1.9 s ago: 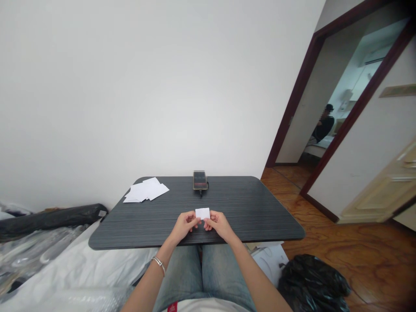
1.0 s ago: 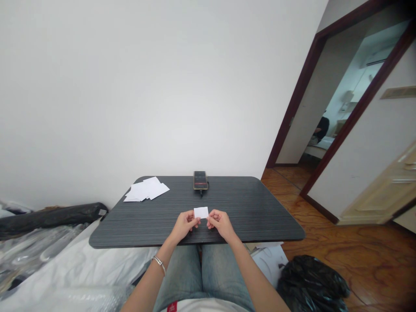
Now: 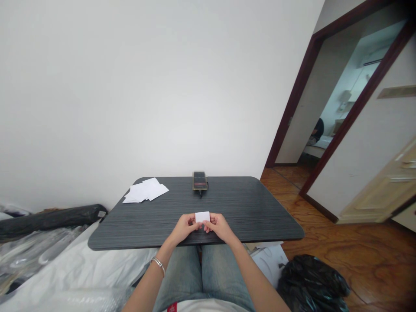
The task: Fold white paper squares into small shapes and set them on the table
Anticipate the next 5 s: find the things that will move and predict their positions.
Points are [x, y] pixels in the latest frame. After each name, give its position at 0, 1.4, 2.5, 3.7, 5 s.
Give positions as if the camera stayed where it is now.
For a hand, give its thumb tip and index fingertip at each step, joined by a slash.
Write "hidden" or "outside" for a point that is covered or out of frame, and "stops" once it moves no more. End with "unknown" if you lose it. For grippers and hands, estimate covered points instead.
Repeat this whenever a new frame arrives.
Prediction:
left hand: [203, 223]/[203, 224] [199, 217]/[197, 223] [200, 218]/[198, 225] [197, 212]/[200, 218] [200, 219]/[200, 219]
right hand: [203, 222]/[203, 223] [206, 217]/[208, 221] [206, 217]/[207, 220] [211, 212]/[210, 215] [207, 217]/[207, 208]

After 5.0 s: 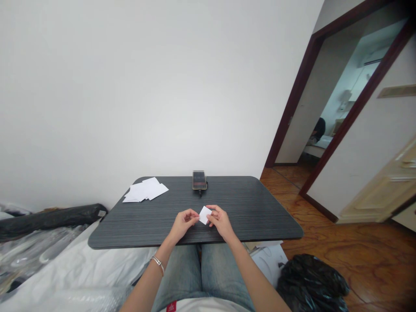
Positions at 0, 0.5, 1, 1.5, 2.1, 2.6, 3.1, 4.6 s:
right hand: [207, 216]/[206, 208] [212, 209]/[206, 210] [212, 209]/[208, 208] [207, 217]/[204, 213] [209, 214]/[207, 212] [206, 215]/[206, 210] [204, 218]/[205, 215] [206, 218]/[206, 218]

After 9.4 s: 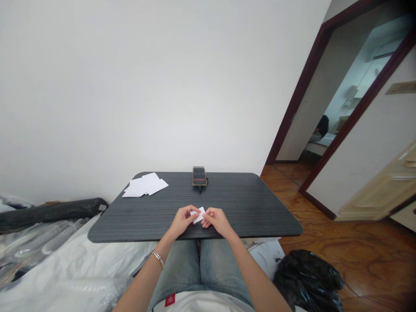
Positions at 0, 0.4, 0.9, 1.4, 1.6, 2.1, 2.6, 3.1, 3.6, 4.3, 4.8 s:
right hand: [203, 215]/[204, 219] [202, 215]/[204, 218] [204, 213]/[204, 217] [202, 215]/[204, 218] [202, 215]/[204, 218] [204, 214]/[205, 218] [205, 212]/[207, 216] [206, 210]/[206, 215] stops

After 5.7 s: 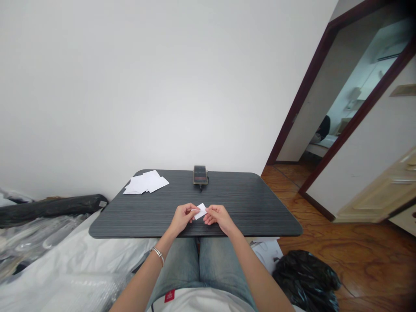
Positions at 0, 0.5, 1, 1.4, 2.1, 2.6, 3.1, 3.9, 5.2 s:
right hand: [206, 209]/[206, 215] [206, 211]/[207, 219] [207, 211]/[208, 217] [210, 208]/[209, 216] [208, 212]/[210, 218] [211, 212]/[211, 218] [211, 209]/[209, 209] [209, 218]/[207, 213] [210, 213]/[210, 216]

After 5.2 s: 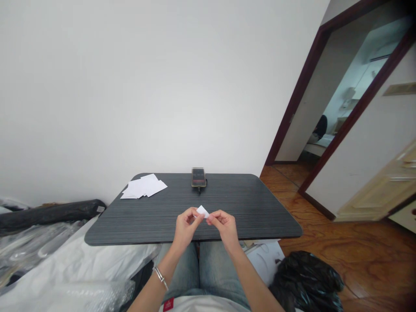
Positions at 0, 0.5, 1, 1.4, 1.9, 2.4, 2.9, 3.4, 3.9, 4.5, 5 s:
left hand: [204, 215]/[201, 221] [205, 215]/[203, 218] [203, 213]/[200, 218] [203, 213]/[201, 218] [204, 214]/[201, 218] [205, 214]/[201, 219] [205, 215]/[196, 212] [207, 216]/[199, 213] [210, 219]/[203, 211] [207, 224]/[205, 208] [211, 219]/[208, 223]

